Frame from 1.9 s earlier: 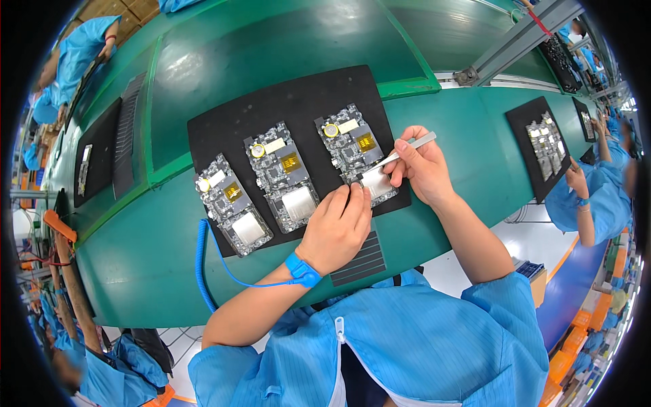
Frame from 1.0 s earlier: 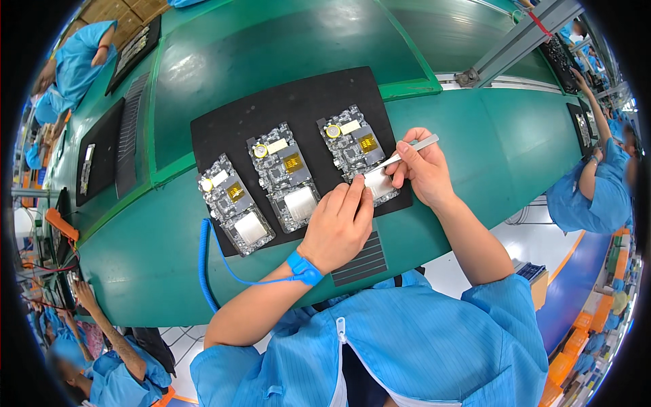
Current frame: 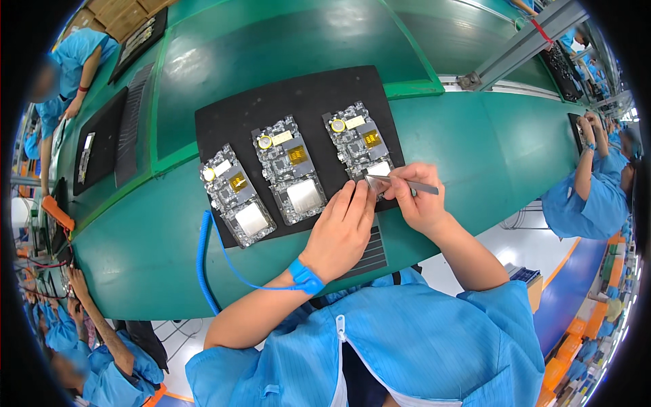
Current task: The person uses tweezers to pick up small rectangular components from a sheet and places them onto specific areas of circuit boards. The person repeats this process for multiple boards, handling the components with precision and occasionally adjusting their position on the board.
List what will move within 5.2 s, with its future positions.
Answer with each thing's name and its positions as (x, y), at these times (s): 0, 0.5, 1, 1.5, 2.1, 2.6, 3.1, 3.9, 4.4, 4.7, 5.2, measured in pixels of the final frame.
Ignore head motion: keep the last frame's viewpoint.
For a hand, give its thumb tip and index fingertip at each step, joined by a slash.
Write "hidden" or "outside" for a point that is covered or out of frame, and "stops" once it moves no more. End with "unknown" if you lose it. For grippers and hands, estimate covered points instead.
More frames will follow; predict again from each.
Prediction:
metal tweezers: (406, 183) (398, 222) (394, 218) (368, 177) (339, 164) (339, 164) (337, 193) (346, 199) (389, 223) (392, 218) (373, 204)
small black rectangular pad: hidden (351, 232) (352, 231) (316, 198) (292, 190) stops
small black rectangular pad: hidden hidden hidden hidden hidden hidden hidden hidden (342, 233) (343, 233) (323, 217)
left hand: (365, 221)/(371, 193) (345, 269)/(343, 249) (348, 268)/(346, 248) (322, 246)/(318, 222) (306, 228)/(303, 206) (306, 228)/(302, 206) (310, 234)/(305, 205) (315, 245)/(313, 220) (337, 267)/(338, 245) (337, 267)/(338, 246) (320, 267)/(322, 246)
right hand: (392, 180)/(400, 172) (389, 218)/(395, 212) (385, 213)/(391, 208) (367, 167)/(369, 160) (332, 155)/(336, 151) (332, 154)/(337, 150) (320, 197)/(325, 186) (333, 199)/(340, 190) (383, 218)/(389, 210) (389, 208)/(394, 204) (374, 192)/(379, 183)

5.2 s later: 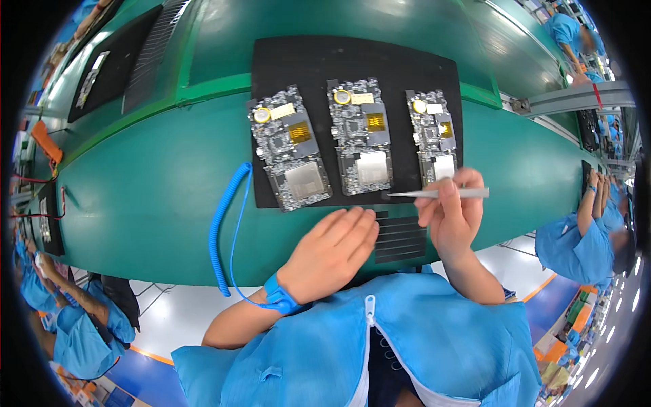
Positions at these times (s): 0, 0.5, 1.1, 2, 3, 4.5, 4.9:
metal tweezers: (439, 193) (341, 144) (341, 142) (341, 170) hidden hidden hidden
black foam tray with three circuit boards: (359, 120) (359, 120) (359, 120) (359, 120) (364, 123) (517, 154) (537, 162)
small black rectangular pad: (386, 194) (288, 174) (290, 170) (287, 173) hidden hidden hidden
left hand: (362, 245)/(372, 224) (307, 210)/(303, 188) (306, 209)/(303, 188) (312, 220)/(304, 189) (249, 170)/(234, 143) (394, 227)/(412, 200) (401, 202)/(408, 167)
right hand: (446, 183)/(449, 176) (336, 131)/(339, 125) (333, 132)/(337, 125) (323, 172)/(331, 160) (466, 169)/(454, 155) (495, 193)/(509, 174) unknown

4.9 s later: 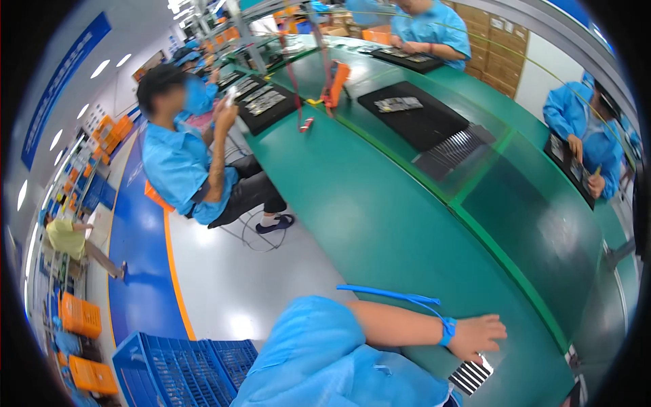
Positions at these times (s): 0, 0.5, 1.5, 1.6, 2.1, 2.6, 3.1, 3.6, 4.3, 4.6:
metal tweezers: hidden (511, 383) (493, 367) (494, 367) (497, 368) (549, 332) (538, 335) (539, 332) (551, 337) (548, 336)
left hand: (475, 365)/(496, 349) (467, 355)/(496, 333) unknown

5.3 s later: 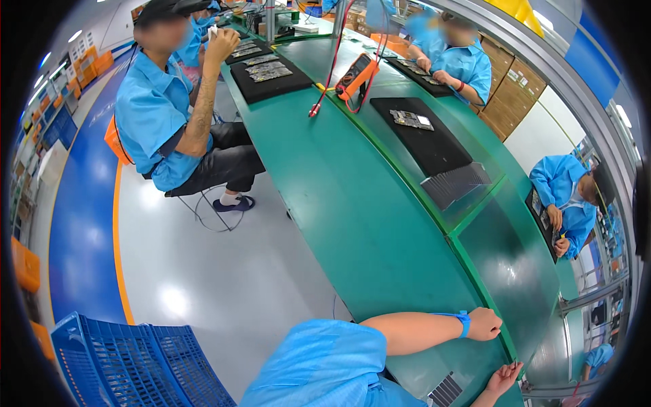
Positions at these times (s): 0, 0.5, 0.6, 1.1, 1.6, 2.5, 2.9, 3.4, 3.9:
left hand: (496, 330)/(489, 330) (491, 330)/(483, 330) (489, 330)/(481, 330) (483, 332)/(474, 331) (481, 333)/(472, 331) (479, 333)/(471, 332) (479, 333)/(472, 332) (479, 334)/(471, 332) (483, 325)/(476, 323)
right hand: (521, 366)/(520, 361) (514, 360)/(510, 358) (513, 360)/(509, 359) (510, 367)/(508, 365) stops

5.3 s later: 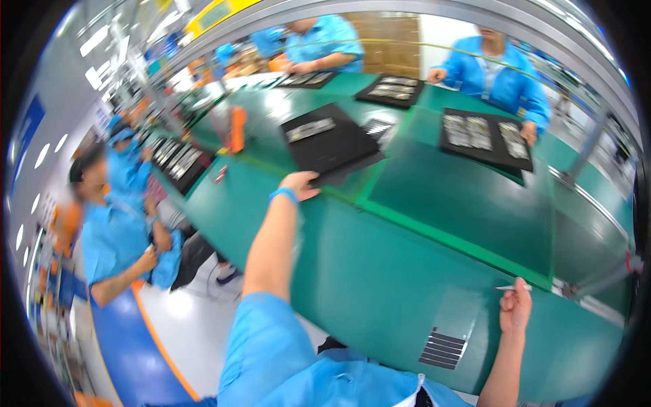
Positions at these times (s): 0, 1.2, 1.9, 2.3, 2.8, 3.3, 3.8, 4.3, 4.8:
metal tweezers: (513, 288) (519, 287) (519, 291) (494, 276) (494, 277) (493, 277) (493, 277) (491, 290) (486, 292)
black foam tray with three circuit boards: (485, 138) (480, 183) (429, 248) (428, 255) stops
small black rectangular pad: hidden hidden (494, 290) (462, 277) (461, 282) (460, 282) (462, 281) hidden hidden
left hand: (316, 173)/(315, 172) (431, 208)/(433, 202) (363, 282)/(369, 277) (449, 314)/(457, 299) (449, 320)/(458, 299) stops
right hand: (523, 280)/(518, 282) (528, 279)/(523, 281) (530, 283)/(524, 284) (498, 268)/(498, 269) (496, 268)/(494, 269) (495, 268)/(494, 269) (495, 268)/(495, 270) (492, 283)/(495, 283) (480, 286)/(485, 285)

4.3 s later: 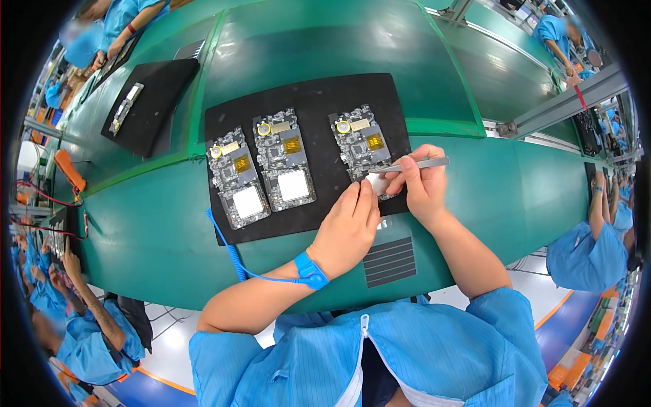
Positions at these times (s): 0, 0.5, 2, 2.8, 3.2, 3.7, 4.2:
metal tweezers: (410, 166) (405, 171) (403, 186) (416, 231) (407, 232) (410, 226) (330, 152)
small black rectangular pad: hidden hidden hidden (362, 245) (362, 245) (364, 246) (283, 175)
left hand: (373, 220)/(372, 195) (372, 221)/(373, 195) (365, 228)/(374, 194) (355, 278)/(364, 255) (353, 277)/(366, 258) (354, 278)/(366, 257) (304, 222)/(296, 195)
right hand: (408, 159)/(411, 154) (392, 167)/(399, 163) (384, 185)/(394, 177) (411, 225)/(417, 220) (402, 227)/(408, 221) (404, 220)/(407, 216) (330, 143)/(333, 143)

